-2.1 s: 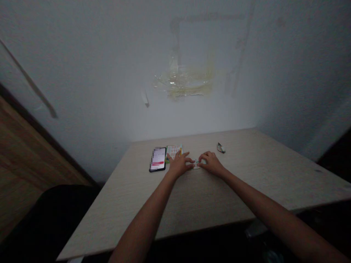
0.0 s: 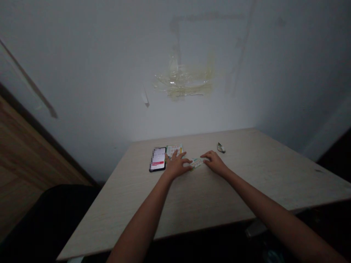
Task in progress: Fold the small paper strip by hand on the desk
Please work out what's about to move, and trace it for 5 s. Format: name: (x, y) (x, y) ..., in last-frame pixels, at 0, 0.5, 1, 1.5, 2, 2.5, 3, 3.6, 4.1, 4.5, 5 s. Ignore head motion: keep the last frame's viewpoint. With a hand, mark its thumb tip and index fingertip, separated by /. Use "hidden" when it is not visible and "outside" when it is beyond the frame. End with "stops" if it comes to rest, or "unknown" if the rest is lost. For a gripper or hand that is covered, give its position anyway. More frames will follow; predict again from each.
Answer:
right hand: (204, 161)/(200, 157) (201, 163)/(197, 161) (200, 165)/(198, 164) (199, 160)/(198, 159) (200, 159)/(196, 154) (199, 160)/(197, 158) (197, 160)/(198, 158) (197, 166)/(197, 158) (198, 170)/(197, 158) (200, 163)/(199, 161) (200, 162)/(198, 161)

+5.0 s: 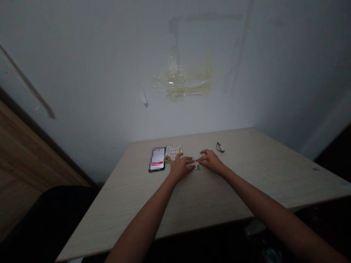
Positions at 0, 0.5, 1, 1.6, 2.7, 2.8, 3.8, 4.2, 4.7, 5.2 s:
right hand: (199, 162)/(198, 160) (198, 157)/(196, 155) (198, 158)/(196, 155) (197, 160)/(197, 156) (198, 167)/(197, 158) (199, 164)/(198, 161) (199, 156)/(197, 154) (198, 159)/(197, 152) (199, 160)/(199, 154) (200, 161)/(199, 155)

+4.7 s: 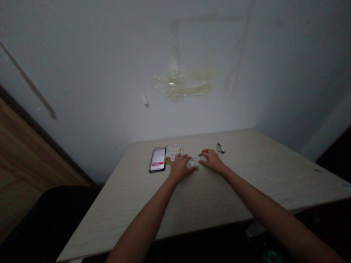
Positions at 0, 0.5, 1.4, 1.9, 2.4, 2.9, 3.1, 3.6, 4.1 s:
left hand: (196, 168)/(192, 158) (193, 167)/(191, 159) (191, 162)/(190, 158) (188, 160)/(188, 158) stops

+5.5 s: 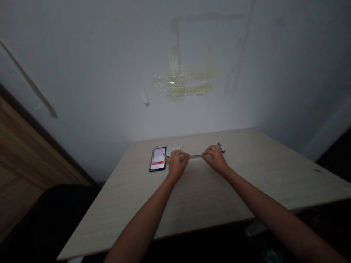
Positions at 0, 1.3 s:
left hand: (188, 157)/(190, 156) (193, 165)/(193, 163)

